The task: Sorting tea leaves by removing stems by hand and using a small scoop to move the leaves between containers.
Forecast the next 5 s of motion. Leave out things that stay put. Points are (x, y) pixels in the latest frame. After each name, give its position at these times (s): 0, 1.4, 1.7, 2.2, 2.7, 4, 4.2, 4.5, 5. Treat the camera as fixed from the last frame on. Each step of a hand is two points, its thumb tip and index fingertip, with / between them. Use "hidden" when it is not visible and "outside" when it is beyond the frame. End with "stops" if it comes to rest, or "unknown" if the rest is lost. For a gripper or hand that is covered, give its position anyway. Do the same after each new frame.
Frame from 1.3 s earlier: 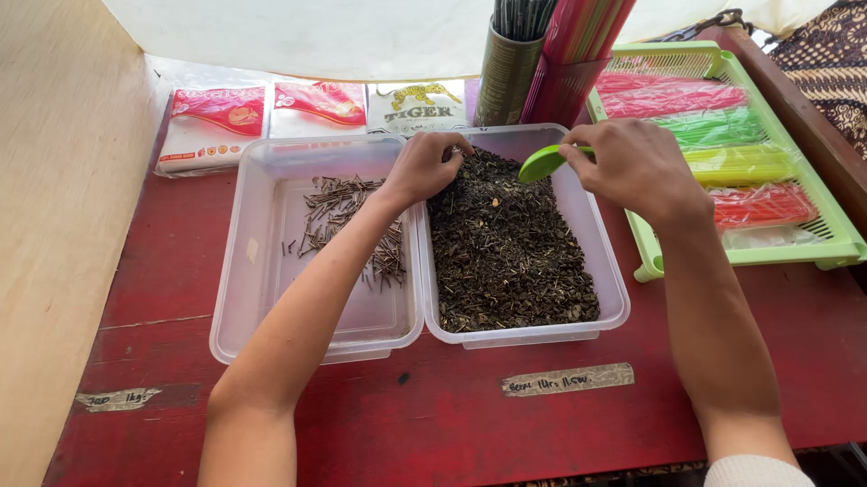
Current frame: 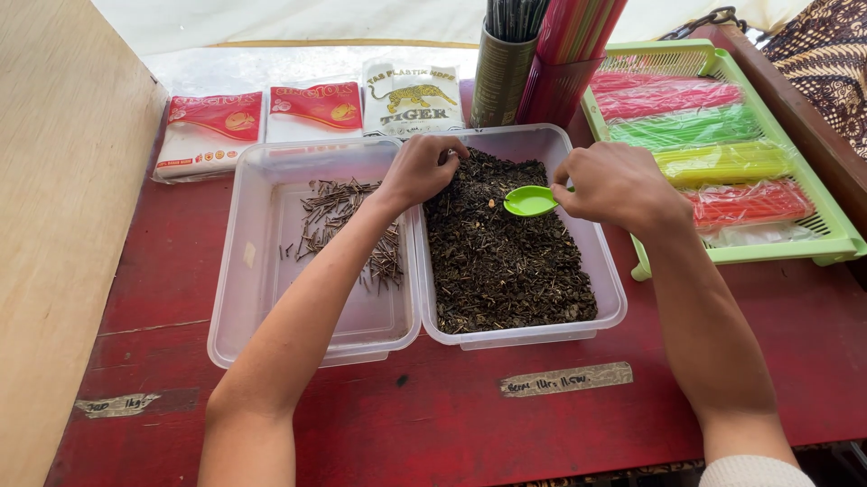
green plastic scoop: (538, 199) (520, 169) (533, 147) (525, 145) (515, 156) (513, 144) (509, 141) stops
left hand: (455, 159)/(470, 159) (478, 179)/(493, 175) (470, 163)/(480, 164) (467, 161)/(467, 161) (463, 159)/(470, 155) (462, 156)/(469, 155) (466, 157)/(464, 156) (465, 159)/(470, 156) (467, 160)/(472, 152)
right hand: (561, 191)/(558, 199) (543, 166)/(543, 163) (558, 149)/(554, 143) (539, 136)/(537, 139) (533, 148)/(530, 150) (536, 136)/(532, 140) (533, 132)/(529, 134) stops

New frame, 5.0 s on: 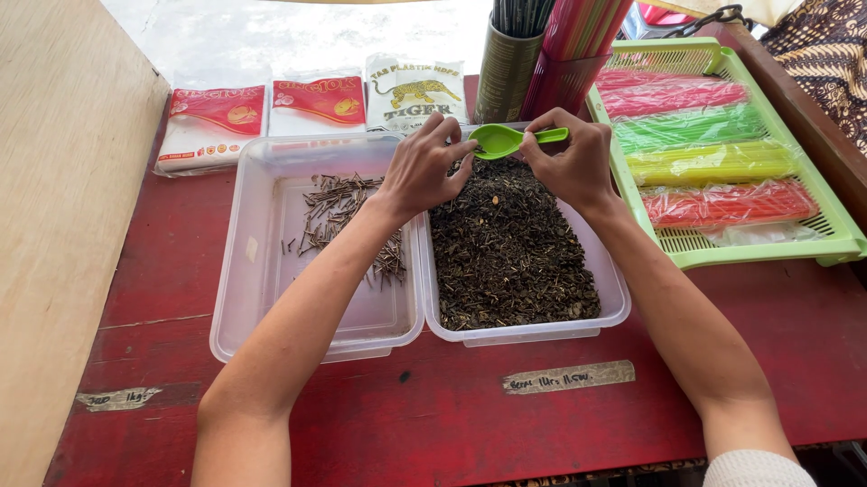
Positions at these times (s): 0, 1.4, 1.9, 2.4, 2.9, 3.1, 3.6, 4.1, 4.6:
pinch of brown tea stems: hidden hidden hidden (470, 146) (466, 140) (460, 131) (391, 155) (388, 194) hidden
left hand: (470, 156)/(475, 149) (477, 167)/(482, 165) (469, 156)/(470, 156) (466, 151)/(471, 149) (463, 145)/(465, 139) (461, 138)/(461, 135) (392, 162)/(386, 167) (380, 198)/(375, 204) (466, 171)/(435, 186)
right hand: (531, 130)/(528, 132) (524, 138)/(521, 139) (509, 135)/(507, 137) (524, 130)/(522, 135) (525, 132)/(524, 137) (525, 130)/(524, 135) (521, 134)/(523, 135) (525, 131)/(525, 135) (530, 137)/(533, 133)

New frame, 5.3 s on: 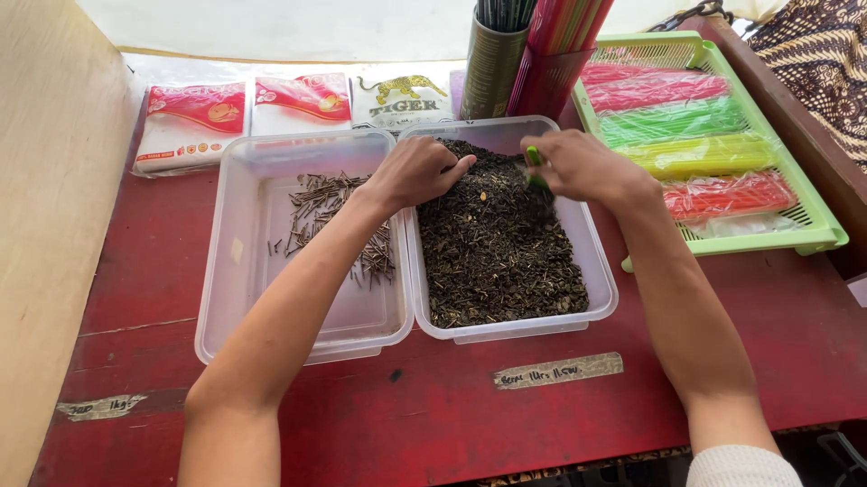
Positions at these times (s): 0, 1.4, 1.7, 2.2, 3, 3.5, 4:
green plastic scoop: (536, 176) (506, 177) (510, 285) (531, 247) (512, 180) (505, 173) (498, 173)
left hand: (470, 163)/(433, 184) (460, 141)/(427, 173) (459, 143)/(429, 176) (461, 148)/(426, 175) (467, 157)/(456, 165) (476, 187)/(487, 169) (473, 176)/(476, 162)
right hand: (528, 178)/(535, 172) (495, 162)/(506, 181) (519, 276)/(512, 279) (535, 246)/(540, 250) (510, 182)/(515, 183) (505, 169)/(506, 171) (493, 173)/(497, 173)

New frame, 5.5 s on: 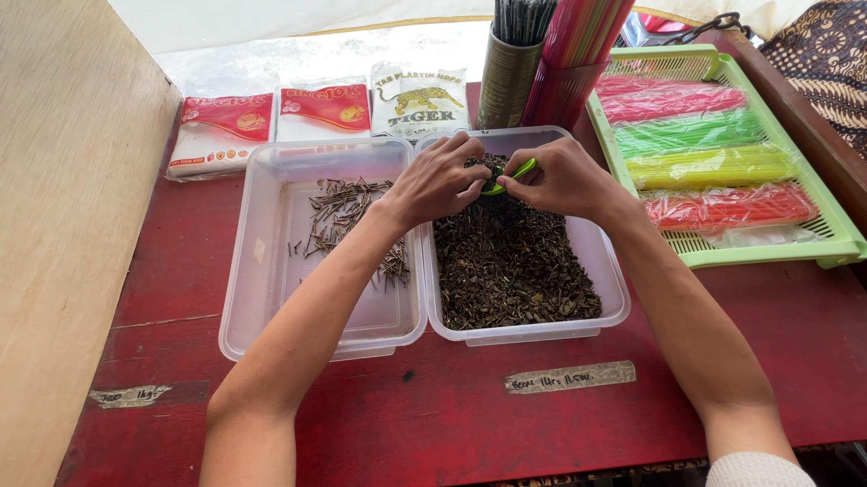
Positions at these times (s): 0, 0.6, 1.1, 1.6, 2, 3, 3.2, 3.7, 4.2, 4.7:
green plastic scoop: (507, 179) (505, 179) (503, 180) (502, 180) (501, 182) (502, 183) (499, 183) (499, 183) (501, 179) (514, 150)
left hand: (480, 180)/(480, 180) (480, 184)/(479, 179) (470, 179)/(476, 171) (474, 176)/(476, 174) (480, 184)/(477, 183) (482, 184)/(480, 180) (482, 184)/(479, 181) (482, 184)/(477, 181) (477, 176)/(473, 175) (478, 158)/(478, 158)
right hand: (501, 181)/(504, 179) (506, 178)/(509, 177) (504, 180)/(507, 178) (505, 180)/(508, 178) (503, 181)/(504, 179) (498, 186)/(502, 185) (497, 184)/(502, 184) (496, 187)/(501, 183) (503, 184)/(505, 180) (524, 155)/(522, 150)

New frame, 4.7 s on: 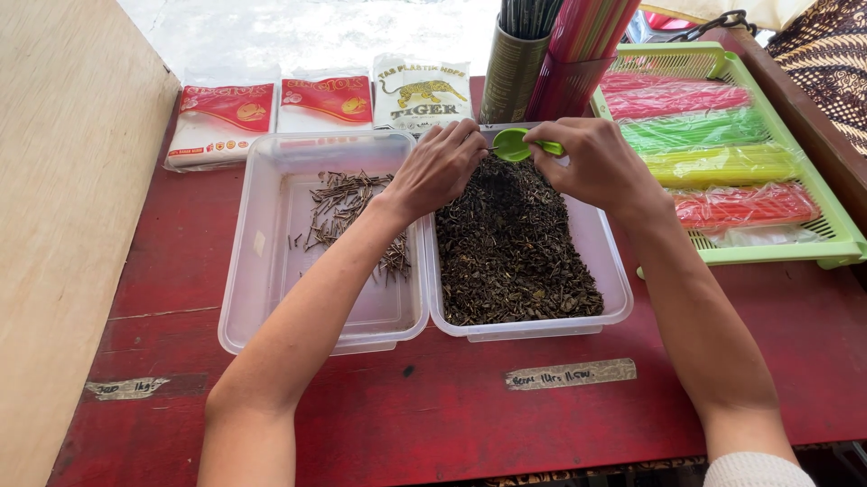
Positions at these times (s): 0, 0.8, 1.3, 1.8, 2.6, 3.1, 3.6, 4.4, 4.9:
green plastic scoop: (519, 145) (509, 140) (507, 141) (516, 134) (523, 135) (524, 135) (524, 136) (517, 142) (572, 173)
right hand: (529, 149)/(527, 145) (520, 138)/(515, 132) (520, 139)/(514, 134) (532, 129)/(529, 127) (542, 131)/(536, 132) (540, 130)/(534, 130) (542, 131)/(536, 131) (535, 136)/(526, 137) (581, 134)/(588, 171)

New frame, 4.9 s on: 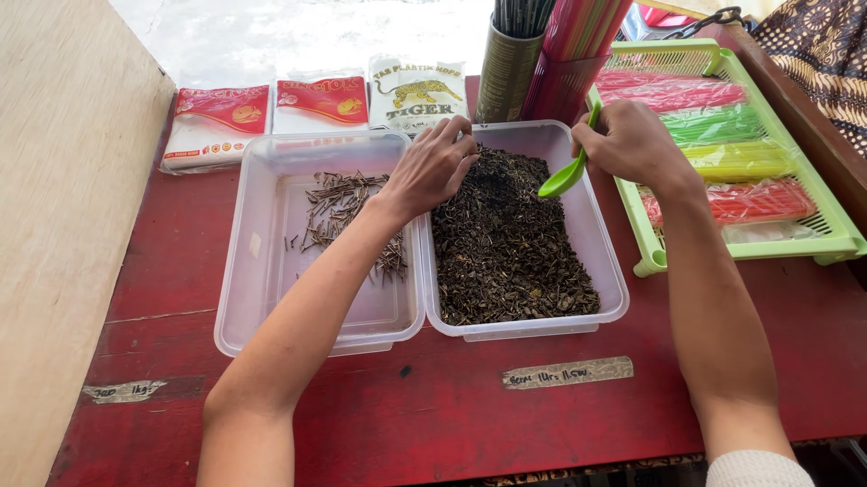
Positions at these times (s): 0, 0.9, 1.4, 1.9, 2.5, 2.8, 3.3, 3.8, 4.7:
green plastic scoop: (568, 172) (564, 182) (562, 175) (557, 177) (544, 187) (530, 175) (508, 147) (511, 138) (500, 142)
right hand: (577, 133)/(584, 170) (567, 146)/(577, 180) (573, 143)/(575, 171) (578, 150)/(567, 166) (565, 163)/(553, 175) (556, 155)/(541, 163) (528, 138)/(516, 134) (537, 132)/(519, 129) (522, 135)/(507, 132)

